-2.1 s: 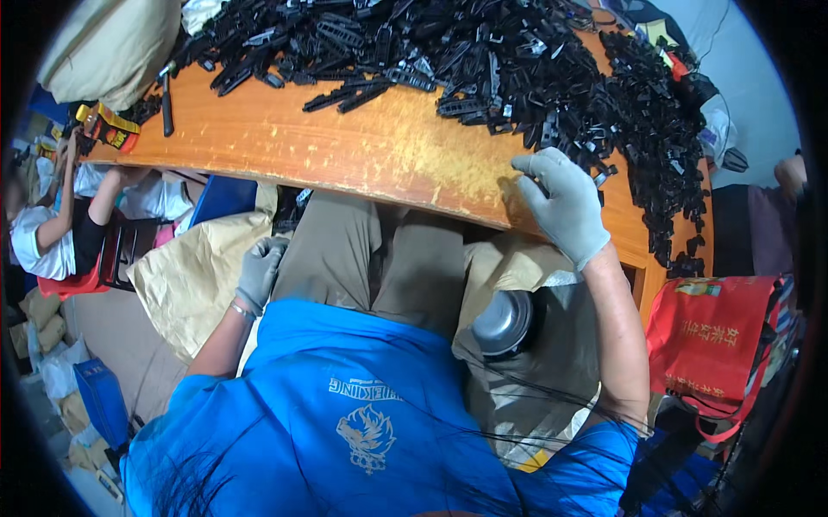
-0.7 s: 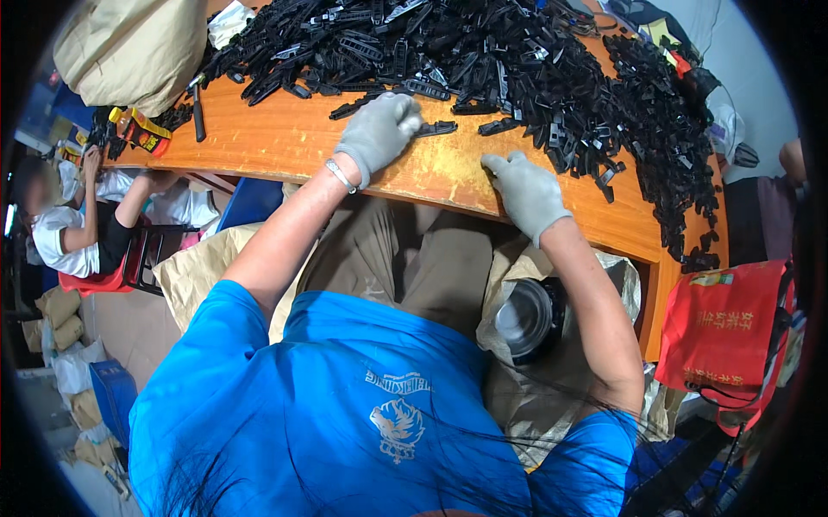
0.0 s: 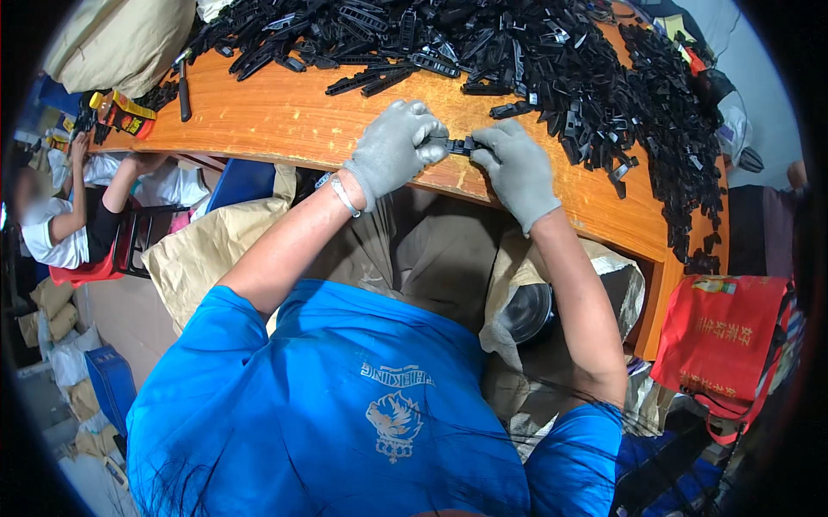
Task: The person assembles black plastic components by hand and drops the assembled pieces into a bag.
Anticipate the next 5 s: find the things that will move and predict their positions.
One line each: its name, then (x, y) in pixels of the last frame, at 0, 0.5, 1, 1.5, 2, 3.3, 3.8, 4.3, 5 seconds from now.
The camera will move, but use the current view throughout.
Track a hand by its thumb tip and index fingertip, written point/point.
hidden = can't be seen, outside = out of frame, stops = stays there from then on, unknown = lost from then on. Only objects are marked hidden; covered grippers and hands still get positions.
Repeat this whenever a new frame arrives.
long black plastic clip body: (446, 146) (354, 151) hidden hidden hidden hidden hidden hidden hidden
small black plastic buckle: (471, 146) (376, 151) hidden hidden hidden hidden hidden hidden hidden
long black plastic clip body: (486, 89) (486, 89) (509, 106) (471, 123) (431, 144) hidden hidden hidden hidden
small black plastic buckle: hidden hidden (544, 120) (505, 129) (496, 126) hidden hidden hidden hidden
long black plastic clip body: hidden hidden hidden hidden hidden (387, 81) (403, 92) (418, 111) (406, 146)
small black plastic buckle: hidden hidden hidden hidden hidden hidden hidden (469, 142) (432, 147)
left hand: (440, 153)/(440, 139) (346, 162)/(342, 143) (489, 124)/(514, 106) (432, 135)/(451, 120) (416, 132)/(420, 125) (289, 145)/(296, 129) (393, 98)/(383, 96) (406, 141)/(419, 122) (400, 155)/(395, 146)
right hand: (473, 153)/(473, 138) (462, 163)/(461, 152) (547, 130)/(555, 113) (506, 138)/(510, 124) (495, 135)/(499, 122) (498, 129)/(493, 119) (501, 104)/(501, 103) (475, 145)/(478, 133) (444, 157)/(439, 143)

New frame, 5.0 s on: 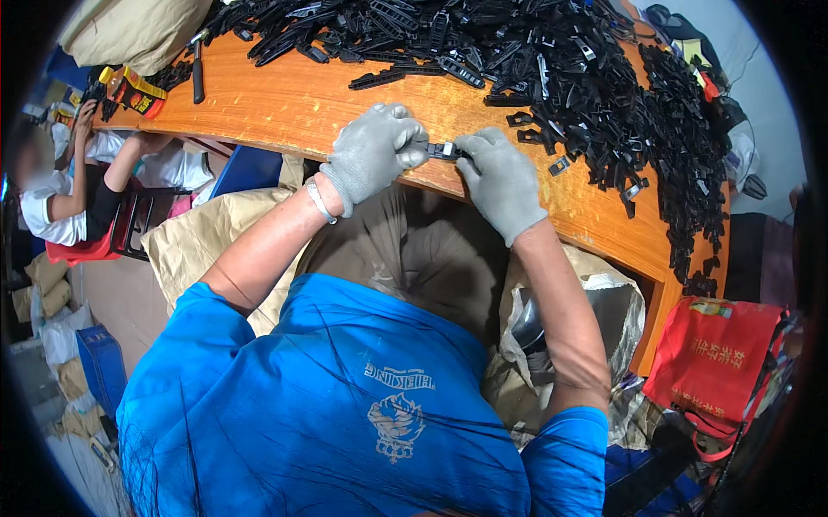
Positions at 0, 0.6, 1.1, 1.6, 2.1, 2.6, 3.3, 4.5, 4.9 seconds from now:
long black plastic clip body: (427, 149) (338, 157) hidden hidden hidden hidden hidden hidden hidden
small black plastic buckle: (452, 151) (360, 156) hidden hidden hidden hidden hidden hidden hidden
long black plastic clip body: (376, 79) (376, 79) (389, 95) (401, 113) (405, 121) (407, 122) hidden hidden hidden
small black plastic buckle: hidden hidden (516, 139) (492, 133) (466, 127) (423, 121) hidden hidden hidden
long black plastic clip body: hidden hidden hidden (414, 68) (414, 68) (414, 68) (416, 68) (410, 136) (397, 130)
small black plastic buckle: hidden hidden hidden hidden hidden hidden hidden (433, 134) (410, 130)
left hand: (419, 157)/(414, 147) (328, 168)/(328, 155) (364, 77)/(359, 67) (388, 125)/(386, 118) (390, 129)/(387, 117) (407, 133)/(404, 125) (395, 76)/(400, 57) (400, 144)/(395, 134) (393, 141)/(390, 131)
right hand: (462, 163)/(459, 147) (478, 158)/(476, 147) (520, 146)/(515, 135) (510, 151)/(500, 141) (475, 142)/(472, 131) (424, 132)/(423, 121) (516, 131)/(504, 122) (438, 144)/(438, 126) (413, 142)/(416, 134)

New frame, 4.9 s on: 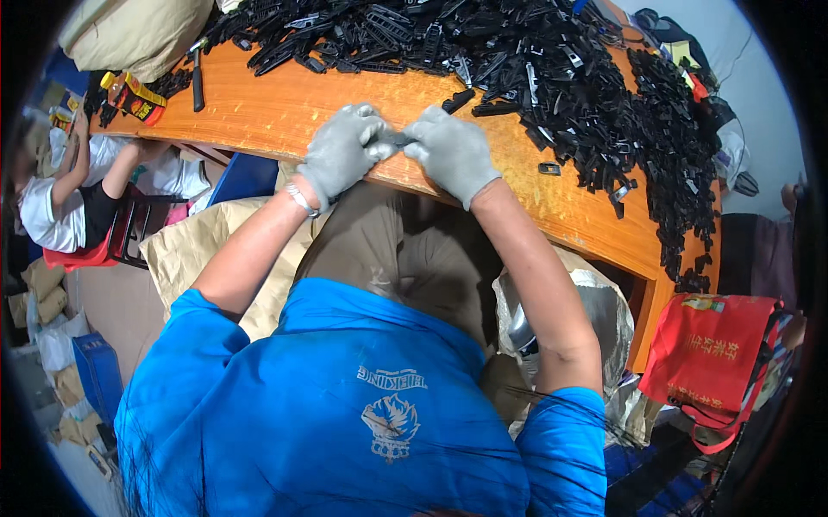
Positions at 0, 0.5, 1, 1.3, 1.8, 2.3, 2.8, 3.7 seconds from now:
long black plastic clip body: (457, 101) (457, 101) (458, 122) (447, 153) (437, 149) (276, 147) hidden hidden
small black plastic buckle: (549, 168) (524, 166) (497, 165) (495, 167) (456, 151) hidden hidden hidden
long black plastic clip body: (494, 110) (494, 110) (494, 110) (494, 110) (494, 110) (494, 110) (500, 110) (479, 167)
small black plastic buckle: hidden hidden hidden hidden hidden hidden (526, 145) (516, 173)
left hand: (388, 149)/(385, 140) (400, 114)/(396, 97) (444, 127)/(437, 121) (431, 165)/(429, 153) (428, 156)/(426, 144) (291, 154)/(293, 144) (490, 121)/(477, 116) (469, 157)/(484, 151)
right hand: (408, 149)/(410, 142) (548, 162)/(536, 151) (496, 169)/(500, 156) (496, 175)/(498, 163) (456, 161)/(455, 152) (528, 155)/(530, 145) (531, 149)/(534, 145) (518, 181)/(520, 169)

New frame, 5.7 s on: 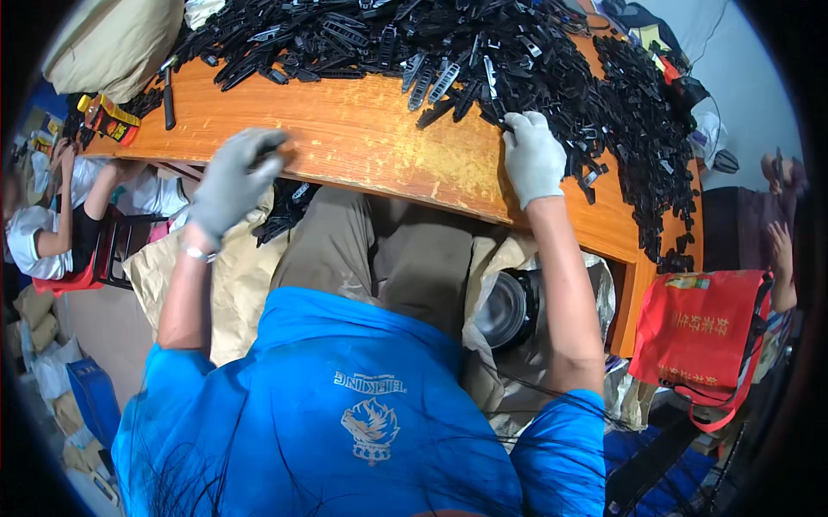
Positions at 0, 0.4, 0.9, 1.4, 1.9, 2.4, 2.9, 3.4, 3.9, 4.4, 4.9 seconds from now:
long black plastic clip body: (436, 112) (441, 108) (432, 137) (415, 156) (415, 162) (411, 161) (407, 157) hidden hidden hidden hidden
small black plastic buckle: hidden hidden (461, 142) (444, 151) (454, 153) (449, 162) (418, 157) hidden hidden hidden hidden
long black plastic clip body: (422, 85) (422, 85) (422, 85) (422, 85) (422, 85) (422, 85) (422, 85) (422, 85) (407, 109) (394, 133) (396, 141)
small black plastic buckle: hidden hidden hidden hidden (457, 133) (457, 133) (457, 133) (455, 135) (456, 146) (457, 156) (418, 139)
left hand: (277, 164)/(283, 143) (432, 118)/(424, 112) (426, 158)/(422, 149) (409, 144)/(431, 140) (402, 163)/(402, 149) (392, 165)/(388, 153) (398, 163)/(391, 158) (267, 144)/(270, 130) (425, 102)/(421, 82) (378, 138)/(382, 131) (387, 146)/(384, 137)
right hand: (507, 135)/(507, 122) (512, 126)/(509, 127) (472, 124)/(475, 119) (447, 160)/(450, 149) (455, 162)/(449, 141) (454, 173)/(457, 162) (422, 166)/(430, 163) (456, 148)/(456, 130) (465, 162)/(460, 155) (467, 166)/(467, 155) (424, 147)/(424, 134)

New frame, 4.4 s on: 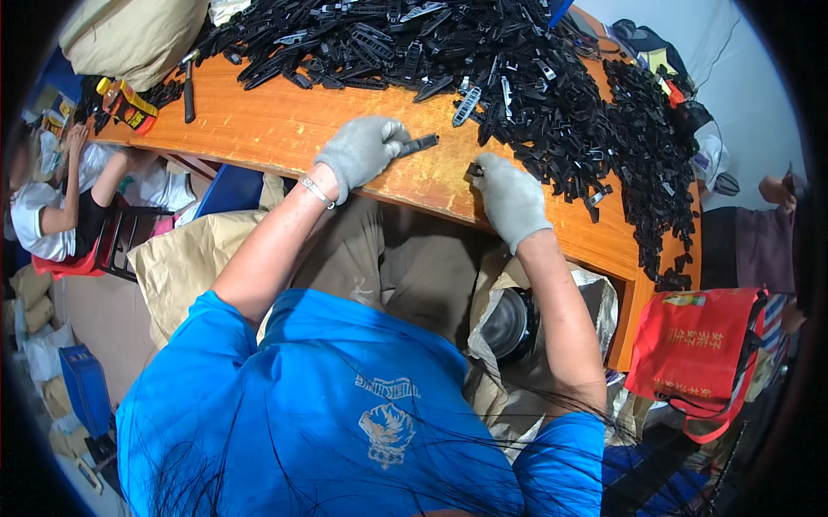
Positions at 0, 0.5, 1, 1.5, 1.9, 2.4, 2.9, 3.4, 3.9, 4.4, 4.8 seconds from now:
long black plastic clip body: (414, 146) (416, 154) (395, 161) hidden hidden hidden hidden hidden hidden hidden hidden
small black plastic buckle: (474, 172) (438, 154) (410, 162) hidden hidden hidden hidden hidden hidden hidden hidden
long black plastic clip body: (466, 106) (466, 106) (466, 106) (466, 106) (485, 113) (446, 149) (443, 153) (442, 154) (436, 158) (412, 160) hidden
small black plastic buckle: hidden hidden hidden hidden (496, 154) (493, 164) (502, 155) (510, 146) (457, 159) (423, 163) hidden
left hand: (398, 150)/(401, 143) (406, 159)/(403, 149) (393, 170)/(392, 157) (415, 141)/(412, 122) (480, 125)/(471, 114) (438, 158)/(430, 148) (429, 158)/(428, 142) (426, 158)/(422, 150) (429, 162)/(425, 153) (401, 166)/(401, 157) (347, 152)/(360, 132)
right hand: (481, 183)/(481, 171) (442, 162)/(442, 150) (417, 173)/(414, 165) (522, 154)/(531, 146) (486, 158)/(505, 149) (498, 171)/(493, 155) (503, 160)/(505, 143) (508, 152)/(515, 132) (459, 166)/(461, 158) (431, 174)/(431, 164) (518, 176)/(518, 165)

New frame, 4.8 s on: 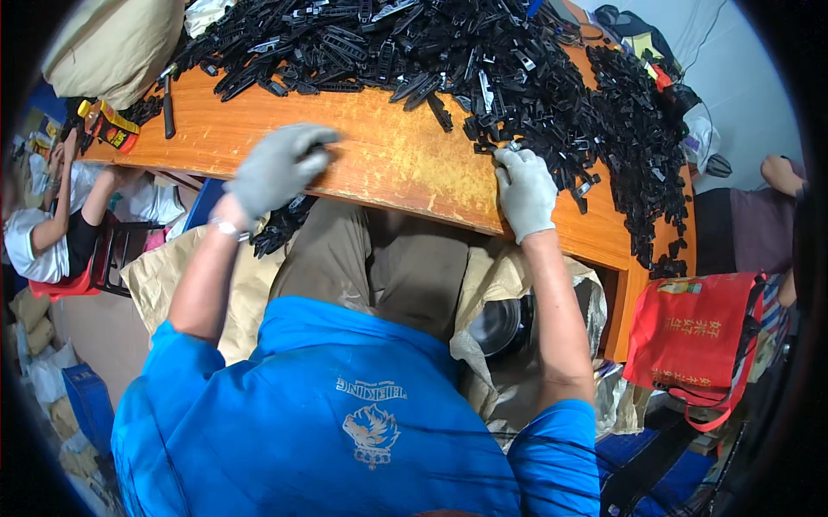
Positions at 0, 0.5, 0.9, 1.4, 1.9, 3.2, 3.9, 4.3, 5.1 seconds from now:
long black plastic clip body: (440, 111) (435, 137) (430, 158) (412, 161) (341, 174) hidden hidden hidden hidden
small black plastic buckle: hidden (481, 181) (470, 173) (434, 162) (361, 176) hidden hidden hidden hidden
long black plastic clip body: hidden hidden (400, 118) (400, 118) (400, 118) (404, 150) (309, 174) hidden hidden
small black plastic buckle: hidden hidden hidden hidden hidden (427, 149) (330, 177) hidden hidden
left hand: (322, 158)/(334, 137) (438, 123)/(438, 116) (433, 168)/(423, 155) (401, 167)/(398, 154) (330, 182)/(327, 171) (393, 156)/(390, 145) (299, 179)/(298, 172) (373, 120)/(373, 89) (413, 139)/(410, 126)
right hand: (499, 168)/(499, 158) (487, 186)/(483, 179) (470, 186)/(476, 171) (437, 171)/(439, 161) (418, 180)/(418, 170) (433, 158)/(434, 145) (406, 167)/(406, 162) (463, 131)/(465, 130) (462, 166)/(458, 158)

